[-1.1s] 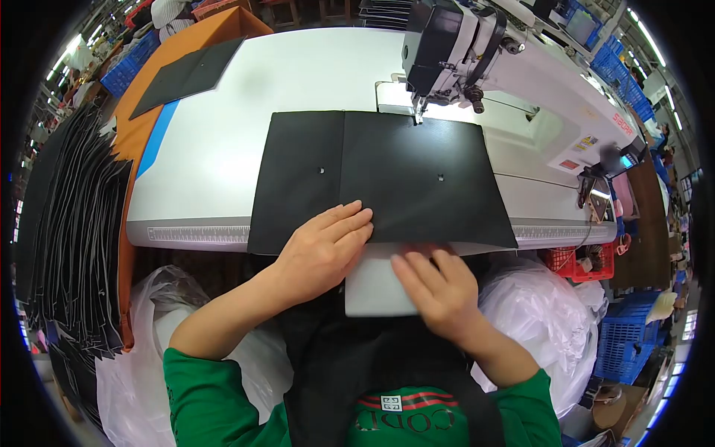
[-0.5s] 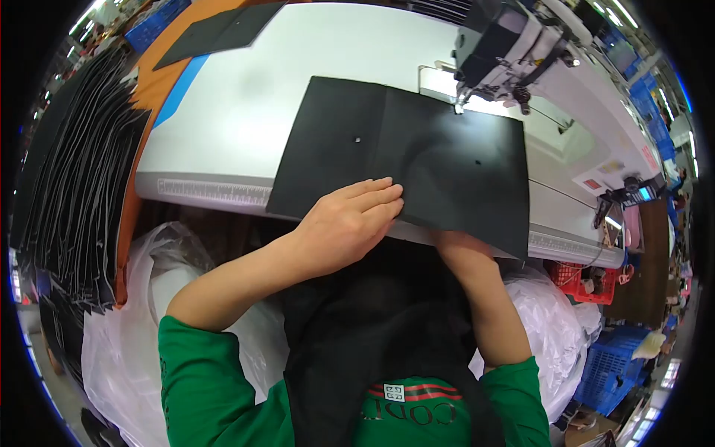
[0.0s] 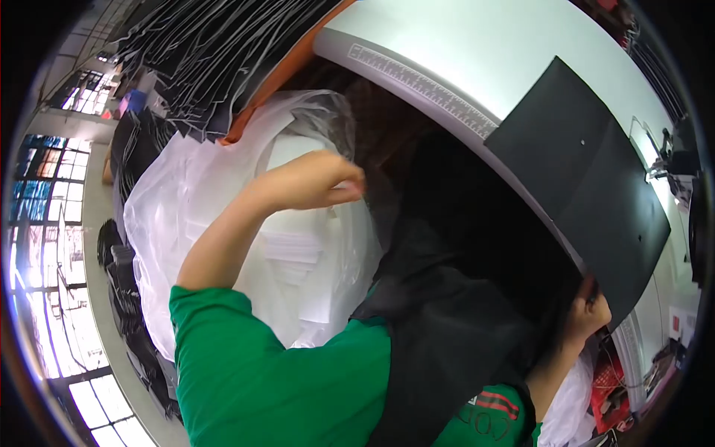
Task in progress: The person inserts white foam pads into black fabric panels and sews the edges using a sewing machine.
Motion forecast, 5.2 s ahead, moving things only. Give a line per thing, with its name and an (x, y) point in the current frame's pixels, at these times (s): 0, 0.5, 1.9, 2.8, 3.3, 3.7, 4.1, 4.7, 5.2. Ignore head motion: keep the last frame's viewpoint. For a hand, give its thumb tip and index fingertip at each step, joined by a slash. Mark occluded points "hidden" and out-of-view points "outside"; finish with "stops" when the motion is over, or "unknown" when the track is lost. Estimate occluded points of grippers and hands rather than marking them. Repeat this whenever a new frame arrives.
black fabric panel: (592, 190) (592, 191) (629, 238) (637, 241) (642, 235) (644, 234) (644, 231) (642, 228) (634, 212)
white foam pad with hole: hidden hidden (598, 374) (570, 343) (582, 335) (587, 315) (594, 295) hidden hidden
left hand: (353, 203)/(354, 192) (292, 192)/(265, 141) (583, 366)/(602, 352) (599, 279)/(608, 283) (600, 277)/(610, 282) (602, 277)/(612, 282) (606, 279)/(614, 281) (605, 279)/(611, 281) (598, 272)/(604, 274)
right hand: (589, 275)/(595, 269) (592, 274)/(600, 265) (594, 386)/(612, 377) (587, 345)/(595, 332) (583, 352)/(595, 346) (594, 329)/(601, 317) (605, 311)/(599, 319) (609, 311)/(606, 316) (609, 318)/(615, 315)

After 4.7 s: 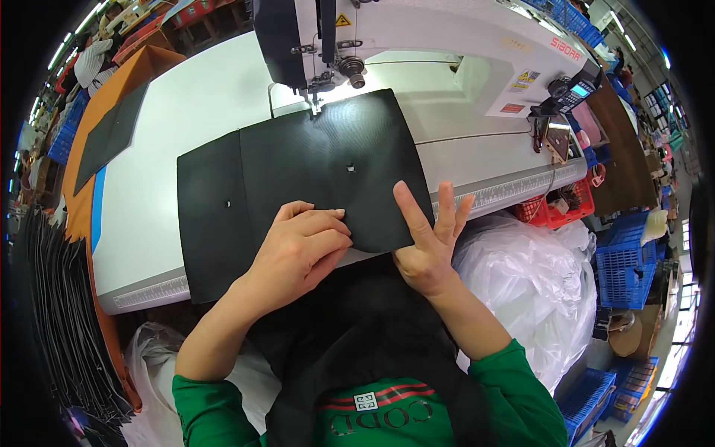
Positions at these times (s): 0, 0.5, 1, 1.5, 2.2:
black fabric panel: (304, 188) (288, 188) (284, 187) (281, 185) (277, 173)
left hand: (341, 251)/(346, 246) (334, 253)/(336, 250) (324, 203)/(328, 168) (326, 188)/(325, 152) (318, 237)/(322, 207)
right hand: (403, 238)/(406, 244) (384, 266)/(386, 255) (363, 247)/(348, 237) (361, 242)/(343, 232) (360, 235)/(340, 226)

